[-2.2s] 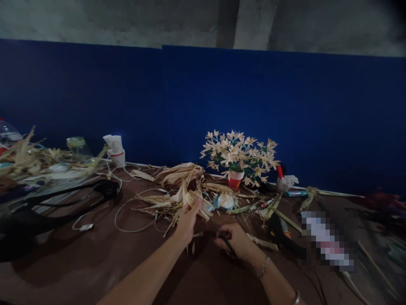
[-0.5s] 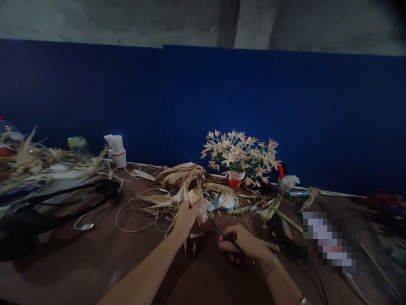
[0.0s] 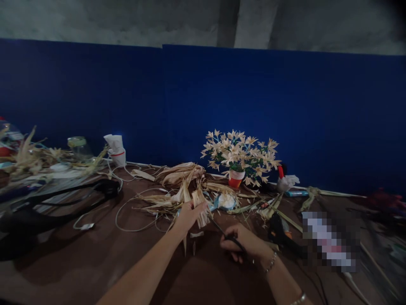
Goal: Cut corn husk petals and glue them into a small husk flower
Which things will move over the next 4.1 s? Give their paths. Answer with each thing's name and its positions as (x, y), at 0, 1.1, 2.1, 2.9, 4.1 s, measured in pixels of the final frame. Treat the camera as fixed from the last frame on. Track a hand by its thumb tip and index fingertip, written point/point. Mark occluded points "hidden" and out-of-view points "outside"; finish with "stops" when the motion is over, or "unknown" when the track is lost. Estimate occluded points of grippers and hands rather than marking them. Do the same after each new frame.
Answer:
black-handled scissors: (226, 236) (228, 237) (233, 220) (227, 223) (221, 230)
folded corn husk piece: (200, 206) (202, 208) (209, 212) (196, 200) (197, 201)
left hand: (208, 203)/(207, 206) (210, 207)/(210, 209) (222, 219)/(222, 216) (203, 200)/(201, 204) (204, 200)/(204, 202)
right hand: (220, 246)/(222, 247) (223, 247)/(225, 248) (220, 220)/(228, 214) (217, 226)/(220, 225) (212, 233)/(214, 237)

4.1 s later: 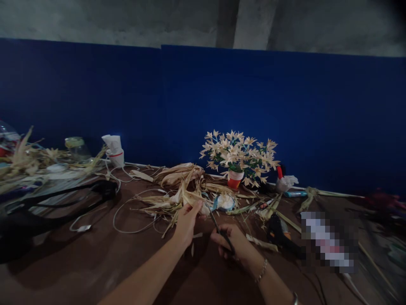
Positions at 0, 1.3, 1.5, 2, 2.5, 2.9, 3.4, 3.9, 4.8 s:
black-handled scissors: (219, 231) (219, 230) (219, 231) (221, 233) (223, 236) stops
left hand: (202, 201)/(203, 203) (203, 200)/(203, 203) (203, 200)/(204, 203) (204, 201)/(204, 205) (205, 205)/(205, 209) stops
right hand: (211, 235)/(212, 238) (210, 235)/(215, 239) (210, 236)/(215, 241) (213, 239)/(217, 244) (217, 244)/(220, 246) (217, 245)/(219, 246) stops

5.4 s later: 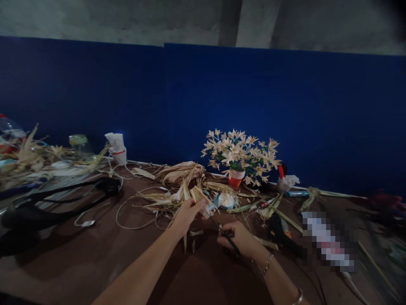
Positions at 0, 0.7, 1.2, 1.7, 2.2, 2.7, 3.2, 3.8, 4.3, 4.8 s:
right hand: (217, 242)/(221, 244) (216, 241)/(219, 242) (218, 241)/(219, 242) (218, 241)/(219, 243) (217, 241)/(218, 241) (215, 237)/(216, 240) (214, 238)/(214, 239) (221, 241)/(222, 241) (221, 243)/(223, 245) (222, 242)/(224, 245)

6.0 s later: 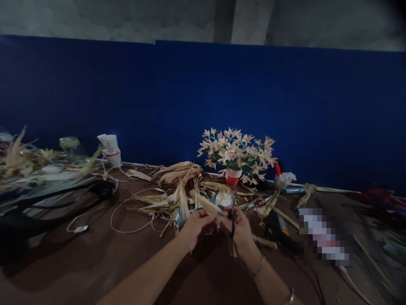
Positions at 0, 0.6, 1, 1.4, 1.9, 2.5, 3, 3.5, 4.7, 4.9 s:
black-handled scissors: (232, 215) (230, 215) (227, 217) (219, 231) (218, 230) (219, 229) (219, 229) (219, 230) (222, 236) (222, 236)
folded corn husk piece: (209, 208) (209, 210) (199, 204) (192, 200) (194, 202) (194, 202) (195, 202) (195, 203) (198, 205) (198, 205)
left hand: (218, 216)/(215, 218) (214, 217)/(213, 214) (208, 205)/(206, 207) (200, 199)/(199, 202) (202, 201)/(202, 204) (202, 201)/(201, 204) (203, 201)/(202, 204) (203, 202)/(202, 205) (205, 207)/(205, 212) (205, 208)/(202, 215)
right hand: (220, 217)/(228, 210) (218, 220)/(224, 213) (217, 221)/(220, 218) (211, 239)/(213, 239) (210, 235)/(212, 238) (209, 233)/(214, 237) (209, 234)/(214, 238) (209, 235)/(214, 238) (217, 245)/(221, 247) (217, 245)/(222, 249)

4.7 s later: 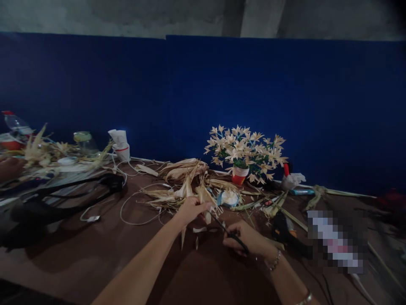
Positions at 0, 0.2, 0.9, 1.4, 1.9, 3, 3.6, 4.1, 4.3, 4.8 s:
left hand: (211, 204)/(211, 209) (211, 205)/(208, 212) (211, 201)/(208, 208) (210, 201)/(209, 207) stops
right hand: (223, 242)/(227, 245) (223, 242)/(227, 246) (223, 245)/(225, 247) (225, 245)/(227, 248) (224, 243)/(227, 246) (221, 238)/(221, 239) (219, 236)/(220, 238) (218, 236)/(219, 238) (217, 237)/(219, 238) (224, 240)/(225, 239)

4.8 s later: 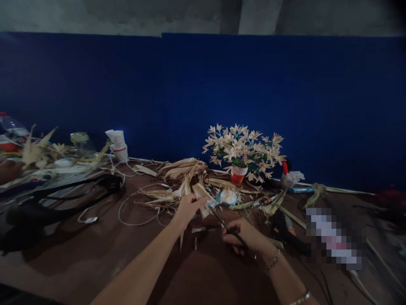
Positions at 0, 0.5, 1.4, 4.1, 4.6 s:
black-handled scissors: (226, 229) (227, 231) (226, 229) (247, 208) (231, 206)
folded corn husk piece: (201, 199) (204, 202) (198, 198) (195, 193) (208, 200)
left hand: (207, 198)/(205, 204) (210, 204)/(207, 210) (204, 193)/(202, 202) (205, 194)/(209, 197) (217, 206)/(214, 208)
right hand: (223, 239)/(224, 238) (224, 241)/(224, 242) (222, 240)/(223, 239) (228, 212)/(230, 208) (218, 208)/(226, 203)

